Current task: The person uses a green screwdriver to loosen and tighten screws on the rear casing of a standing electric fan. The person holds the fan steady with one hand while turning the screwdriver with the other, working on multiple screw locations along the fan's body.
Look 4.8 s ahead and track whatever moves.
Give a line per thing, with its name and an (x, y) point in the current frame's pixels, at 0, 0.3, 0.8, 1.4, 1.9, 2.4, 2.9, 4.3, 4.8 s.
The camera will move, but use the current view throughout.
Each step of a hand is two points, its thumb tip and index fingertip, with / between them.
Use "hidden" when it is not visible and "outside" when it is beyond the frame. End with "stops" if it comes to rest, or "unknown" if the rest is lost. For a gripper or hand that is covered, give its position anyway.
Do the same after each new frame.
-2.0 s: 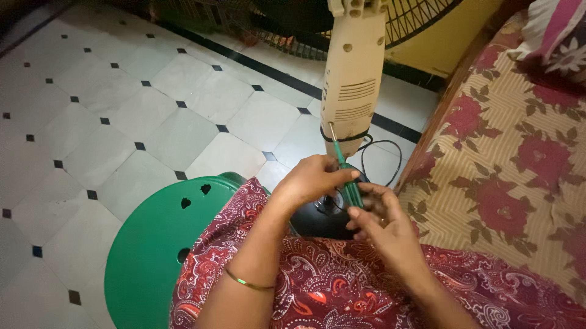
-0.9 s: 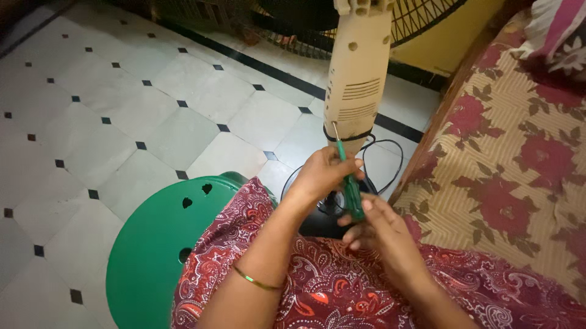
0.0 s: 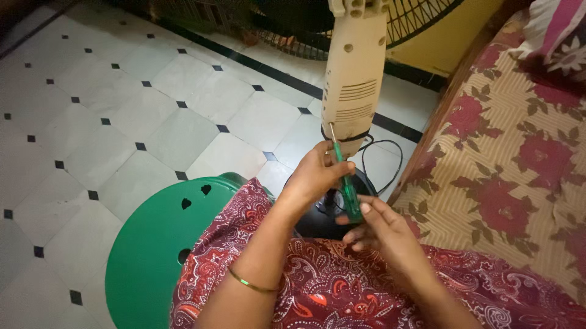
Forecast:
left hand: (353, 165)/(345, 147) (362, 166)/(335, 141) (368, 164)/(339, 149) (356, 163)/(353, 158) (364, 169)/(342, 156) (354, 170)/(353, 154) (363, 164)/(351, 151) (358, 167)/(337, 131) (353, 165)/(344, 130)
right hand: (364, 204)/(350, 198) (355, 220)/(362, 182) (346, 226)/(360, 185) (364, 208)/(350, 193) (349, 220)/(361, 187) (368, 204)/(344, 203) (357, 215)/(367, 180) (351, 221)/(360, 184) (358, 214)/(358, 188)

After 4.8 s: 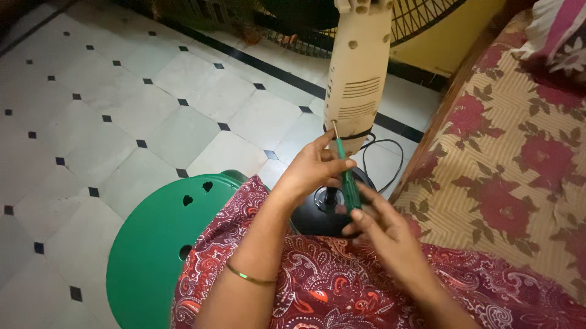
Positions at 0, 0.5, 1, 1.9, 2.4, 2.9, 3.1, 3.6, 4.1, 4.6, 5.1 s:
left hand: (353, 163)/(344, 128) (352, 161)/(346, 132) (357, 166)/(335, 133) (356, 159)/(338, 132) (348, 160)/(345, 136) (350, 156)/(344, 134) (349, 157)/(343, 136) (353, 160)/(340, 132) (360, 159)/(340, 136) (354, 166)/(350, 142) (356, 164)/(345, 134)
right hand: (358, 213)/(358, 186) (354, 214)/(367, 185) (349, 220)/(363, 182) (351, 218)/(358, 180) (362, 206)/(353, 190) (357, 218)/(367, 184) (357, 210)/(353, 185) (344, 222)/(359, 182) (351, 221)/(364, 184) (355, 217)/(360, 210) (345, 284)/(345, 276)

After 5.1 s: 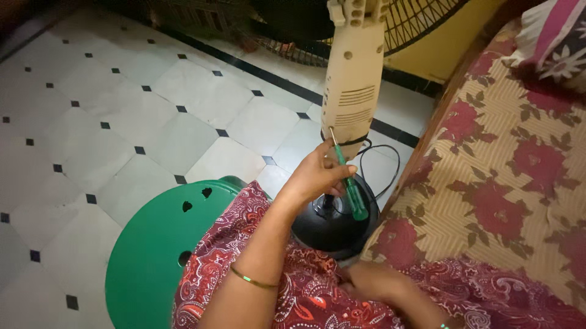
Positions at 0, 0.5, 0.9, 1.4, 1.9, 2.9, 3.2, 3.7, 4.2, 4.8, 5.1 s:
left hand: (354, 169)/(344, 140) (352, 169)/(339, 138) (358, 170)/(341, 143) (352, 165)/(345, 144) (348, 160)/(347, 147) stops
right hand: (344, 289)/(344, 281) (361, 299)/(368, 289) (354, 294)/(348, 283) (368, 214)/(363, 196) (355, 229)/(351, 196) (352, 217)/(362, 203) (351, 224)/(361, 185) (347, 222)/(361, 188) (347, 220)/(361, 195) (346, 220)/(361, 186) (349, 222)/(351, 182)

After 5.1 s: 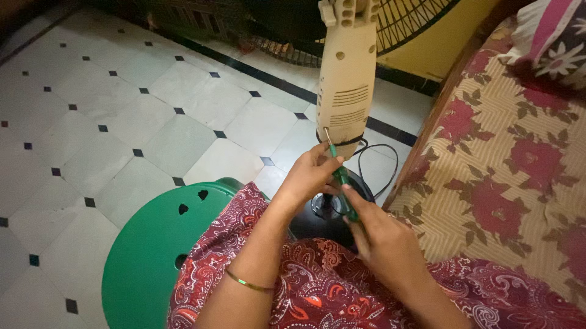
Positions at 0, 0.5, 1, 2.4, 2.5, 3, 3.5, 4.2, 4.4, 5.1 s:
right hand: (345, 222)/(347, 183) (343, 223)/(351, 182) (346, 220)/(358, 181) (344, 222)/(357, 180) (347, 219)/(347, 184) (342, 226)/(358, 185) (341, 228)/(356, 181) (345, 222)/(347, 183) (346, 224)/(358, 184) (341, 227)/(354, 182)

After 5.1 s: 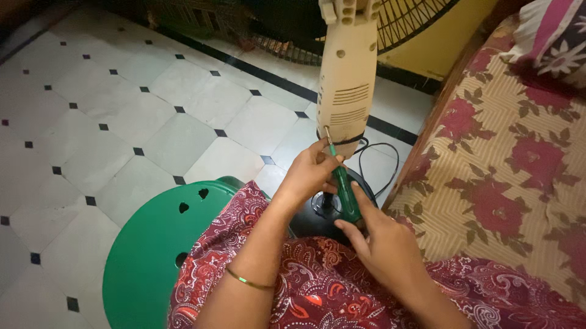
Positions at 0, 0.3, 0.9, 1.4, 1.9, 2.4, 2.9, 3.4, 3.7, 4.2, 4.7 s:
right hand: (342, 226)/(355, 181) (345, 222)/(354, 184) (352, 221)/(363, 192) (345, 222)/(359, 180) (356, 204)/(343, 194) (354, 224)/(363, 193) (345, 223)/(353, 182) (345, 217)/(352, 182) (348, 221)/(355, 183) (343, 227)/(359, 184) (353, 208)/(339, 203)

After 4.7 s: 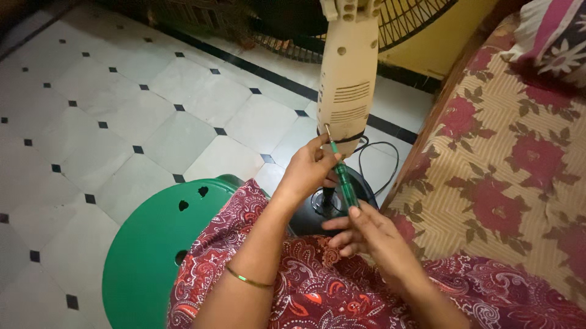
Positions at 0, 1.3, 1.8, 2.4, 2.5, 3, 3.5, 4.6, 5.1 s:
right hand: (353, 206)/(339, 202) (354, 219)/(363, 187) (347, 219)/(358, 178) (349, 222)/(365, 176) (347, 221)/(362, 176) (353, 209)/(350, 184) (347, 219)/(352, 180) (355, 210)/(346, 190) (355, 209)/(345, 188)

